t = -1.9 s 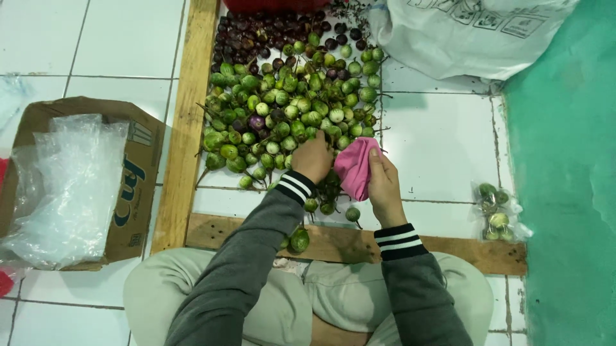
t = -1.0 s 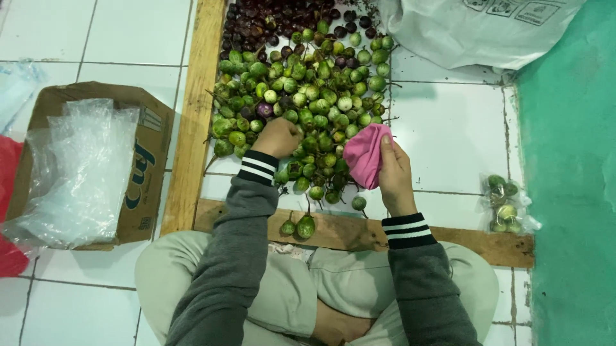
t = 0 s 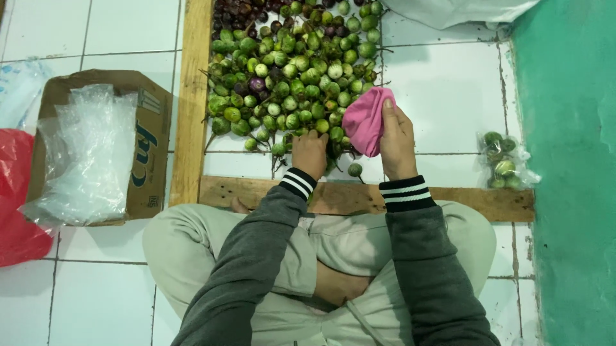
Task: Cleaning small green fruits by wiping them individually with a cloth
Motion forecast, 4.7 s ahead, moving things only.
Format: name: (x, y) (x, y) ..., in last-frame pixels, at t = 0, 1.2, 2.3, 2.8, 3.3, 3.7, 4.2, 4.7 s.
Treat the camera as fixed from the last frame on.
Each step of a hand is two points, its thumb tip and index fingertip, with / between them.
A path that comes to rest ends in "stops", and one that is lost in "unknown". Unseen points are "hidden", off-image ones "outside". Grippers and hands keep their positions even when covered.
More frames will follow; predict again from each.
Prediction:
pink cloth: (366, 121) (328, 142) (318, 145) (315, 145) (320, 157) (316, 156) (317, 152) (322, 150)
left hand: (321, 148)/(325, 138) (302, 153)/(304, 131) (316, 155)/(311, 141) (313, 150)/(309, 136) (313, 159)/(314, 142) (314, 158)/(311, 140) (315, 155)/(309, 136) (310, 154)/(309, 136)
right hand: (388, 101)/(376, 116) (326, 125)/(323, 144) (311, 143)/(314, 140) (325, 129)/(311, 146) (316, 135)/(314, 151) (309, 135)/(309, 157) (323, 129)/(312, 154) (326, 133)/(317, 154)

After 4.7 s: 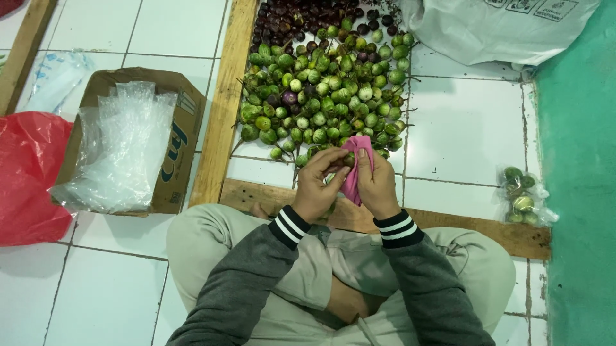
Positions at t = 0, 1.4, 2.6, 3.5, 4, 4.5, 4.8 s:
pink cloth: (357, 165) (351, 168) (353, 167) (358, 163) (353, 172) (369, 158) (353, 166)
small green fruit: (349, 160) (346, 160) (347, 162) (344, 161) (334, 165) (338, 163) (344, 158)
right hand: (364, 150)/(351, 169) (361, 154)/(343, 156) (359, 149)/(343, 153) (357, 148)/(354, 163) (339, 167)/(342, 161) (375, 139)/(366, 143) (351, 151)/(341, 158)

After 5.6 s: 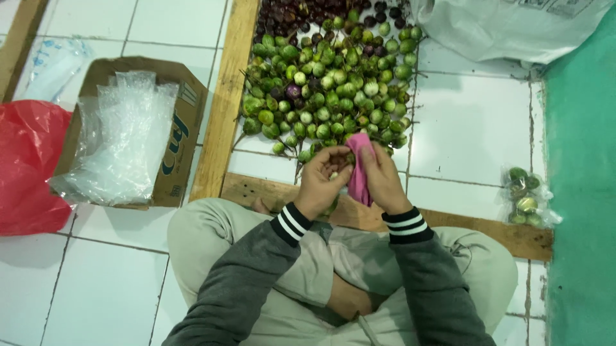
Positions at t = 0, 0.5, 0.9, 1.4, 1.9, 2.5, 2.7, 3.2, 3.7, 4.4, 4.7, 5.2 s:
pink cloth: (360, 167) (365, 163) (353, 164) (360, 160) (361, 163) (376, 154) (363, 164) (362, 164) (356, 165) (361, 163) (356, 167) (356, 166)
left hand: (353, 167)/(348, 148) (351, 161)/(352, 146) (344, 152)/(344, 146) (346, 155)/(342, 136) (352, 163)/(347, 149) (348, 160)/(352, 146) (353, 161)/(352, 143) (353, 159)/(354, 143) (344, 155)/(348, 145) (349, 159)/(346, 144) (353, 164)/(352, 147) (347, 157)/(346, 151)
right hand: (361, 148)/(350, 154) (361, 143)/(359, 155) (355, 153)/(353, 156) (365, 148)/(358, 145) (361, 147)/(356, 161) (387, 133)/(372, 143) (367, 143)/(354, 160) (368, 142)/(357, 167) (357, 149)/(348, 152) (368, 147)/(358, 153) (358, 148)/(348, 138) (359, 147)/(349, 151)

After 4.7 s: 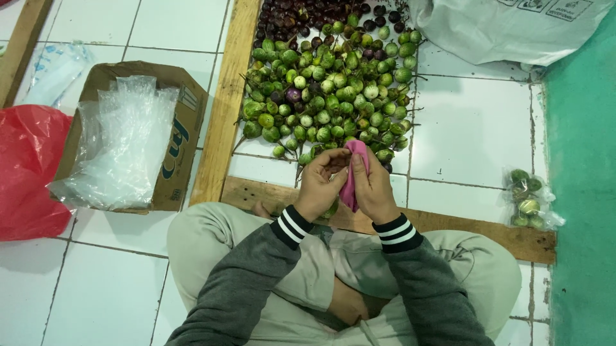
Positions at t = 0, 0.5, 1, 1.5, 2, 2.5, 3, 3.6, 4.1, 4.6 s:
pink cloth: (353, 170) (354, 169) (353, 168) (359, 168) (357, 172) (357, 171) (358, 168) (369, 162) (354, 166) (347, 168)
left hand: (350, 167)/(350, 151) (344, 160)/(344, 154) (339, 160)/(343, 160) (339, 158)/(345, 153) (345, 163)/(351, 157) (352, 169)/(350, 155) (347, 163)/(345, 155) (350, 170)/(347, 154) (345, 166)/(348, 169) (341, 160)/(345, 155)
right hand: (355, 151)/(345, 141) (356, 151)/(346, 154) (356, 151)/(347, 157) (365, 148)/(354, 168) (362, 148)/(347, 157) (357, 153)/(352, 165) (358, 154)/(355, 163) (365, 146)/(361, 151) (355, 152)/(353, 169) (346, 158)/(348, 154)

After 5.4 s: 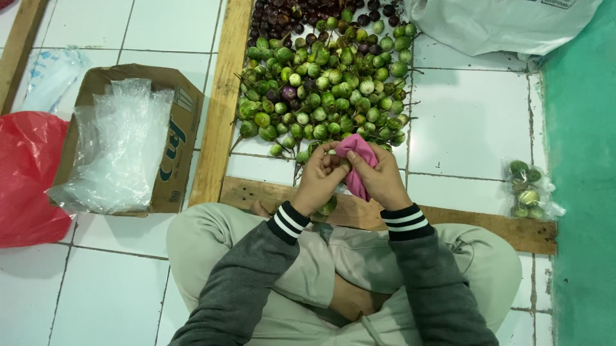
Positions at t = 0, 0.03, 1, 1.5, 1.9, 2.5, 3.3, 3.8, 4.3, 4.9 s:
pink cloth: (357, 163) (357, 161) (354, 157) (360, 162) (367, 147) (360, 146) (353, 141) (346, 139) stops
small green fruit: (345, 163) (345, 162) (340, 163) hidden hidden hidden hidden hidden (293, 197) (293, 197)
left hand: (348, 167)/(341, 144) (348, 166)/(343, 144) (337, 161)/(336, 156) (296, 196)/(290, 194) (297, 196)/(291, 195) (300, 193)/(294, 194) (303, 186)/(296, 182) (304, 199)/(296, 189) (196, 156)/(187, 151) (132, 150)/(127, 149)
right hand: (344, 154)/(347, 155) (346, 152)/(348, 153) (354, 145)/(351, 155) (358, 155)/(361, 165) (355, 159)/(375, 142) (351, 163)/(363, 142) (349, 157)/(353, 148) (344, 146)/(344, 135) (348, 157)/(355, 141) (338, 165)/(343, 155)

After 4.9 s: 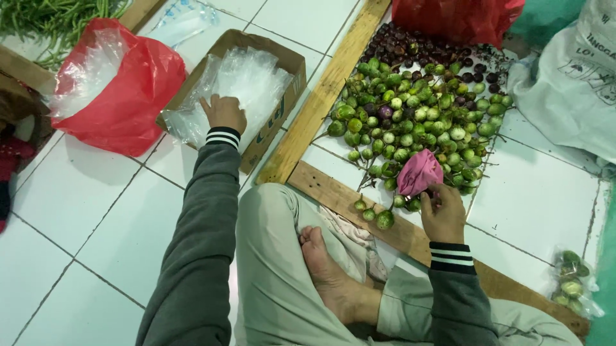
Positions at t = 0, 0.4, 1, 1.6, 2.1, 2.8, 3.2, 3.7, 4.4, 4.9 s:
large green fruit: (385, 220) (385, 220) (385, 220) (385, 220) (383, 224) (416, 199) (405, 191) (407, 192) (417, 186) (409, 188)
small clear plastic bag: (234, 88) (245, 71) (361, 97) (409, 176) (377, 168) (390, 173) (408, 188) (414, 190) (422, 192) (416, 189)
left hand: (240, 111)/(236, 108) (233, 100)/(231, 98) (328, 134)/(317, 140) (412, 190)/(402, 151) (370, 161)/(367, 163) (384, 165)/(383, 158) (407, 178)/(414, 173) (411, 175)/(418, 173) (420, 172)/(427, 167) (409, 171)/(418, 163)
right hand: (424, 195)/(431, 188) (424, 196)/(429, 190) (435, 186)/(426, 183) (420, 194)/(417, 183) (397, 214)/(403, 206) (422, 204)/(422, 186) (411, 196)/(421, 178) (409, 207)/(422, 180) (437, 198)/(439, 179) (432, 192)/(436, 178)

